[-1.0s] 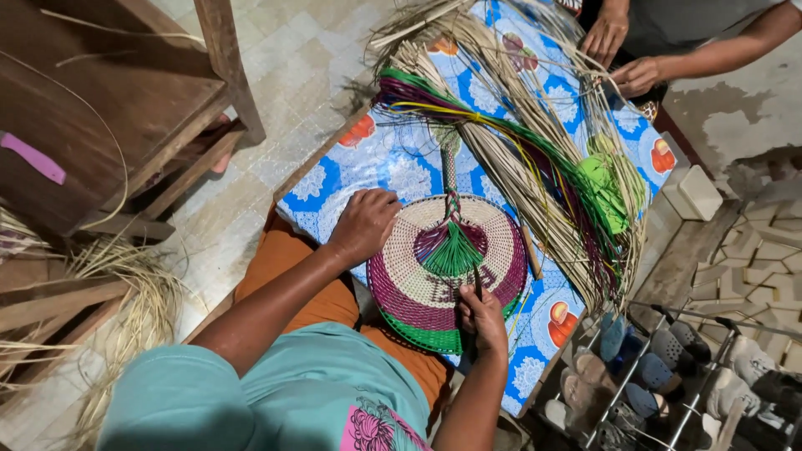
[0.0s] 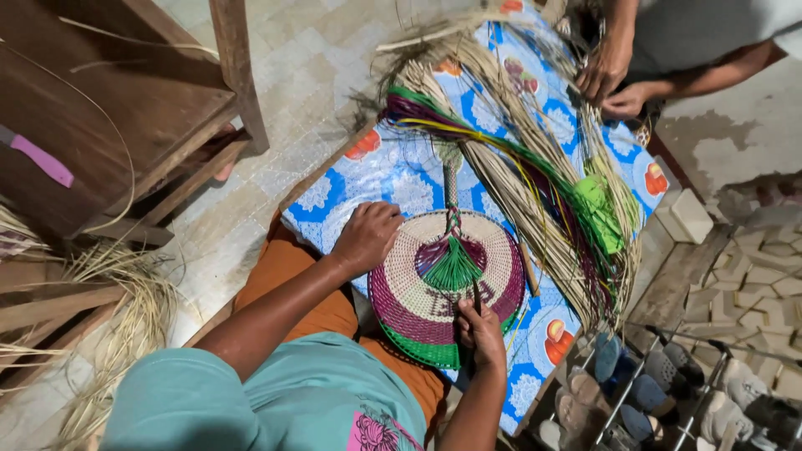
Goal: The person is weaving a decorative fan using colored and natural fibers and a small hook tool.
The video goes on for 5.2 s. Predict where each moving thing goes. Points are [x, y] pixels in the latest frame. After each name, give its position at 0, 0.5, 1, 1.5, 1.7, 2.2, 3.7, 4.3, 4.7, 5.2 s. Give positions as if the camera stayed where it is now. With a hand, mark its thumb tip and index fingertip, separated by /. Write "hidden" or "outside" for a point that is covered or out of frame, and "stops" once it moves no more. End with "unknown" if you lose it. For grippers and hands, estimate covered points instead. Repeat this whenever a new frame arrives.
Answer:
small dark hook tool: [477, 298] [478, 298] [479, 297] [480, 300] [480, 297] [480, 300] [516, 329] [512, 314] [505, 311] [483, 325]
left hand: [397, 233]/[401, 222] [396, 232]/[400, 221] [398, 232]/[401, 222] [399, 236]/[405, 222] [400, 236]/[406, 223] [397, 234]/[404, 222] [394, 224]/[400, 219] [424, 284]/[428, 288] [424, 283]/[425, 283] [433, 286]/[431, 286]
right hand: [461, 299]/[462, 308] [463, 298]/[463, 307] [464, 298]/[465, 306] [462, 304]/[470, 313] [465, 304]/[471, 309] [465, 302]/[466, 309] [503, 317]/[502, 326] [489, 307]/[501, 319] [487, 304]/[492, 316] [472, 316]/[468, 328]

